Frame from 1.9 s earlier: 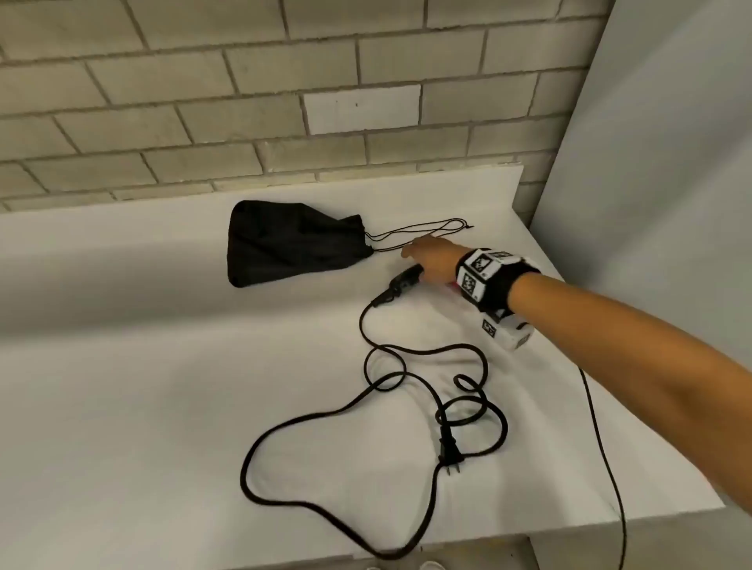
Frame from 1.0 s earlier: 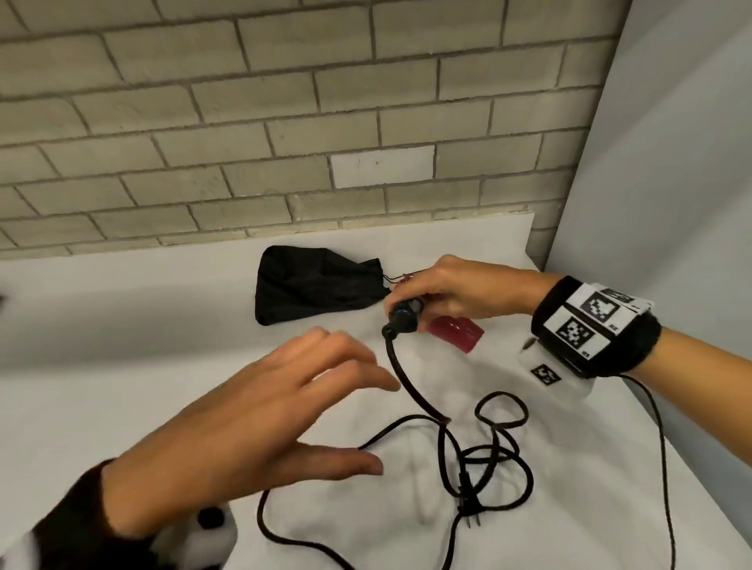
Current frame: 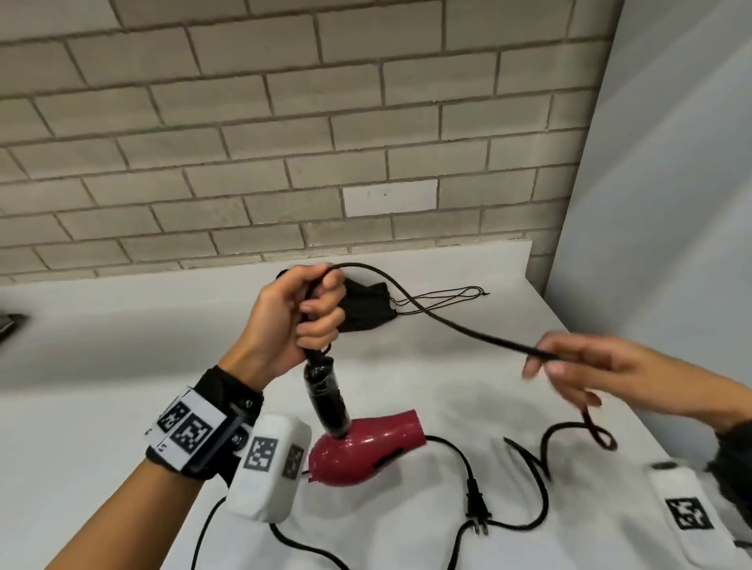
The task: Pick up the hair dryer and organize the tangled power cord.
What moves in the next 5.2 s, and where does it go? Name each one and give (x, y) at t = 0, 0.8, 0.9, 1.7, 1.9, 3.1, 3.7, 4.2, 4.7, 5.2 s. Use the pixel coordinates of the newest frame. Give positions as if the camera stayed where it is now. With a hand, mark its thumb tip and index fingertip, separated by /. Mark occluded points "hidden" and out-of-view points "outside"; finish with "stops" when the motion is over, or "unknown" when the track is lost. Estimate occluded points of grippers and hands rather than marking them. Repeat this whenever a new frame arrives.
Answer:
red hair dryer with black handle: (353, 441) (383, 458) (376, 459) (356, 465) (363, 462) (399, 499) (408, 489) (406, 466) (336, 411) (303, 401)
black power cord: (493, 342) (433, 362) (442, 355) (475, 297) (475, 299) (454, 399) (460, 388) (429, 336) (472, 301) (381, 315)
left hand: (326, 266)/(327, 288) (406, 304)/(416, 335) (404, 311)/(414, 337) (376, 283)/(372, 315) (373, 279)/(371, 312) (439, 345)/(470, 374) (431, 321)/(438, 366) (386, 279)/(386, 317) (343, 236)/(318, 265) (255, 226)/(241, 259)
right hand: (554, 361)/(531, 372) (397, 314)/(387, 320) (401, 306)/(389, 306) (554, 310)/(559, 320) (561, 308)/(566, 319) (428, 343)/(430, 346) (426, 339)/(455, 354) (527, 389)/(532, 401) (614, 363)/(642, 386) (713, 502)/(692, 444)

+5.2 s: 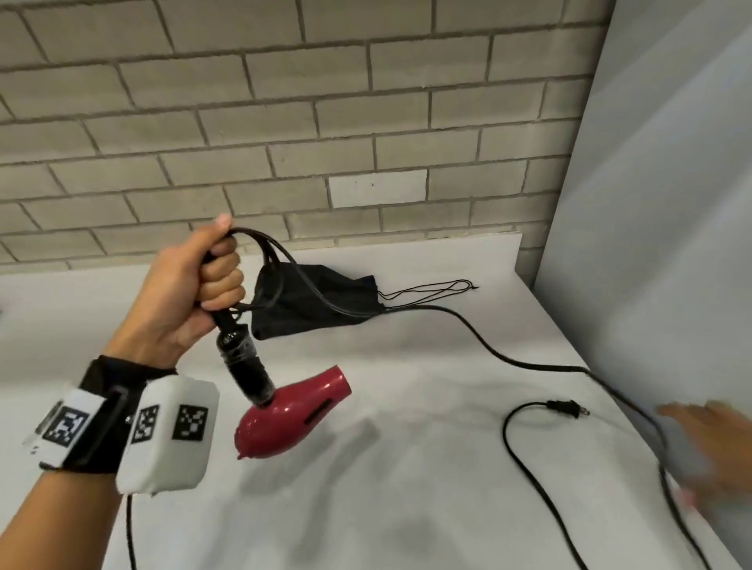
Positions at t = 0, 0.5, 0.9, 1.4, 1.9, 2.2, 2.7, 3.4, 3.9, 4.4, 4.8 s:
red hair dryer with black handle: (281, 407) (334, 432) (300, 438) (321, 470) (360, 457) (379, 467) (363, 457) (322, 462) (275, 425) (293, 410) (279, 399)
black power cord: (364, 314) (367, 309) (369, 309) (365, 328) (379, 380) (390, 353) (400, 346) (363, 352) (318, 325) (330, 307) (311, 288)
left hand: (228, 218)/(211, 255) (305, 238)/(288, 273) (265, 247)/(251, 286) (313, 279)/(317, 303) (373, 298)/(377, 326) (406, 327)/(408, 361) (376, 300)/(376, 341) (343, 280)/(360, 337) (304, 274)/(310, 313) (304, 266)/(314, 287) (275, 254)/(287, 270)
right hand: (695, 498)/(676, 439) (432, 350)/(424, 333) (563, 358)/(563, 375) (564, 462)/(520, 461) (419, 447)/(371, 496) (428, 283)/(409, 286) (487, 324)/(476, 340) (376, 339)/(361, 329) (335, 307)/(320, 301) (360, 297)/(347, 304) (412, 357)/(408, 350)

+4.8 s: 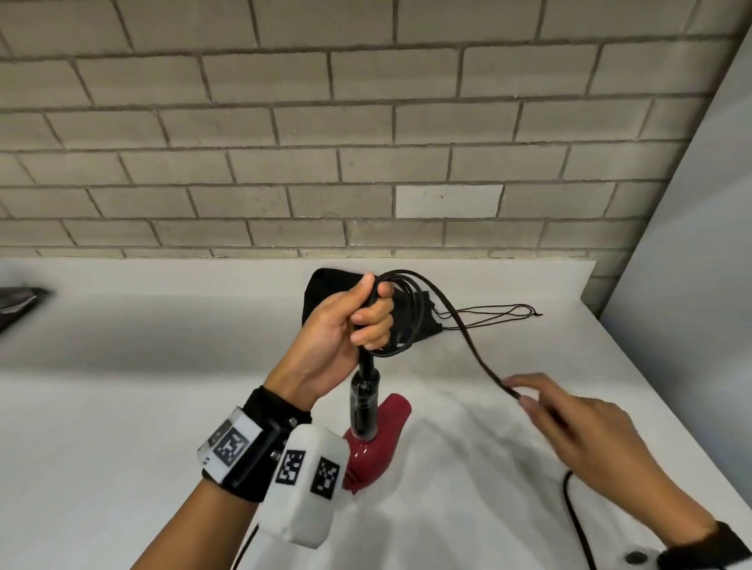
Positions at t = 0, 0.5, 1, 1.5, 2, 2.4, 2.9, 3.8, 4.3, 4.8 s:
red hair dryer with black handle: (370, 442) (405, 459) (422, 474) (416, 472) (435, 489) (422, 459) (414, 465) (418, 473) (419, 476) (437, 495)
black power cord: (405, 315) (447, 348) (461, 366) (454, 371) (459, 364) (434, 333) (432, 339) (462, 381) (453, 376) (460, 374)
left hand: (371, 274)/(386, 294) (429, 311)/(439, 336) (441, 294)/(450, 350) (443, 307)/(435, 358) (447, 302)/(441, 353) (406, 275)/(407, 317) (414, 300)/(416, 321) (449, 309)/(446, 380) (439, 311)/(428, 359) (451, 318)/(444, 359)
right hand: (519, 407)/(507, 395) (420, 411)/(420, 418) (471, 318)/(463, 329) (461, 371)/(434, 345) (462, 354)/(442, 346) (507, 361)/(485, 361) (558, 417)/(549, 407) (436, 353)/(478, 330) (554, 335)/(539, 340) (465, 347)/(462, 356)

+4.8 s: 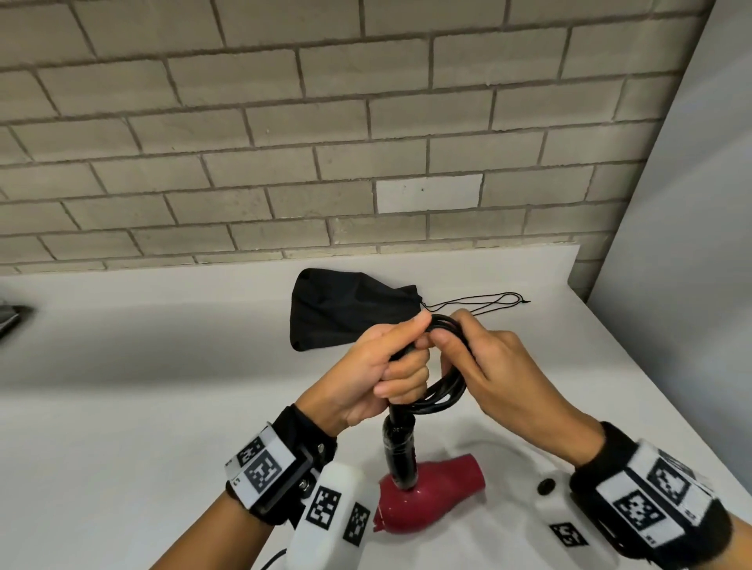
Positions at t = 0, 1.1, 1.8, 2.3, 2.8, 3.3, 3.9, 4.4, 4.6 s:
red hair dryer with black handle: (418, 489) (400, 476) (397, 481) (395, 486) (355, 472) (389, 465) (403, 483) (413, 494) (421, 495)
black power cord: (437, 367) (417, 356) (424, 376) (430, 394) (405, 398) (408, 351) (445, 359) (452, 389) (452, 375)
left hand: (426, 311)/(421, 352) (394, 309)/(399, 337) unknown
right hand: (440, 339)/(439, 349) (529, 420)/(486, 396) unknown

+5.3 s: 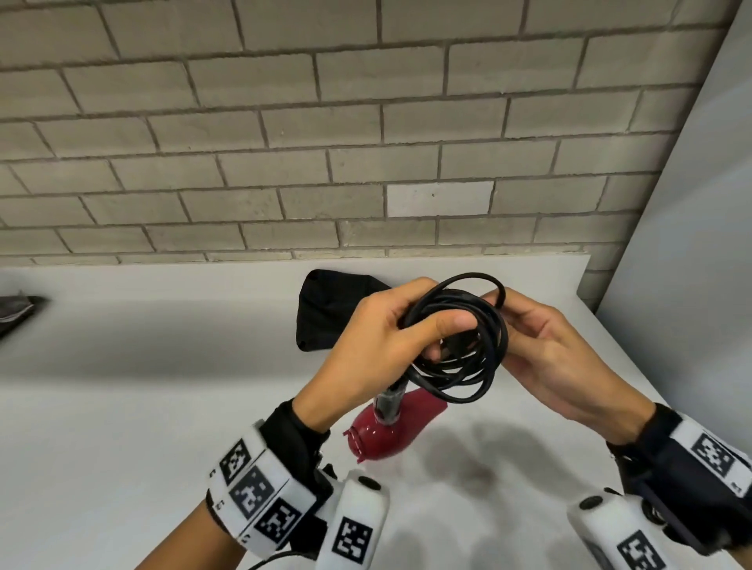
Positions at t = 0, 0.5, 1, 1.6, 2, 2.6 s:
red hair dryer with black handle: (392, 424) (413, 460) (410, 439) (419, 448) (420, 440) (437, 453)
black power cord: (457, 343) (452, 339) (452, 341) (456, 364) (475, 364) (486, 365)
left hand: (472, 313)/(462, 324) (454, 300)/(451, 316) (452, 304)/(445, 320) (459, 323)/(447, 330) (470, 319)/(466, 316) (492, 325)/(486, 320)
right hand: (480, 321)/(467, 319) (476, 319)/(439, 312) (470, 355)/(439, 342) (467, 353)/(445, 343) (479, 346)/(488, 323) (488, 331)/(465, 336)

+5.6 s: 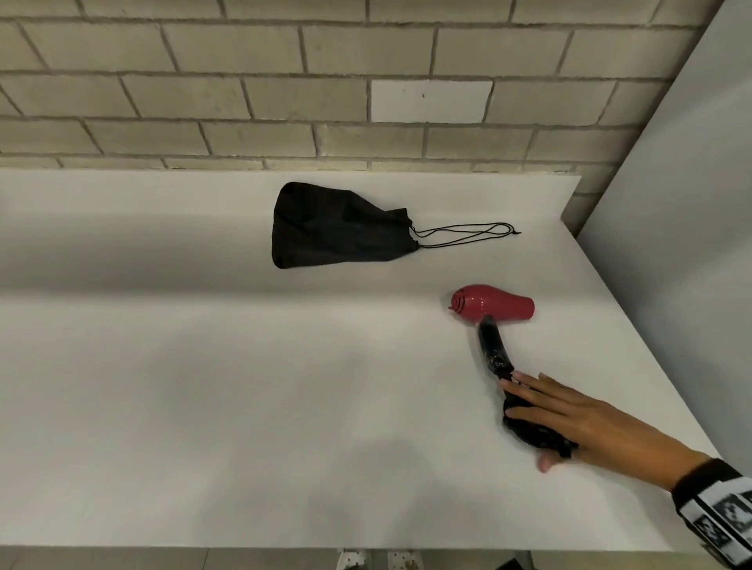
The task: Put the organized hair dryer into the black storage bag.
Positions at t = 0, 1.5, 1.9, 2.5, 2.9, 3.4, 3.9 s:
black drawstring bag: (336, 227) hidden hidden hidden (319, 334) (352, 326) (354, 326)

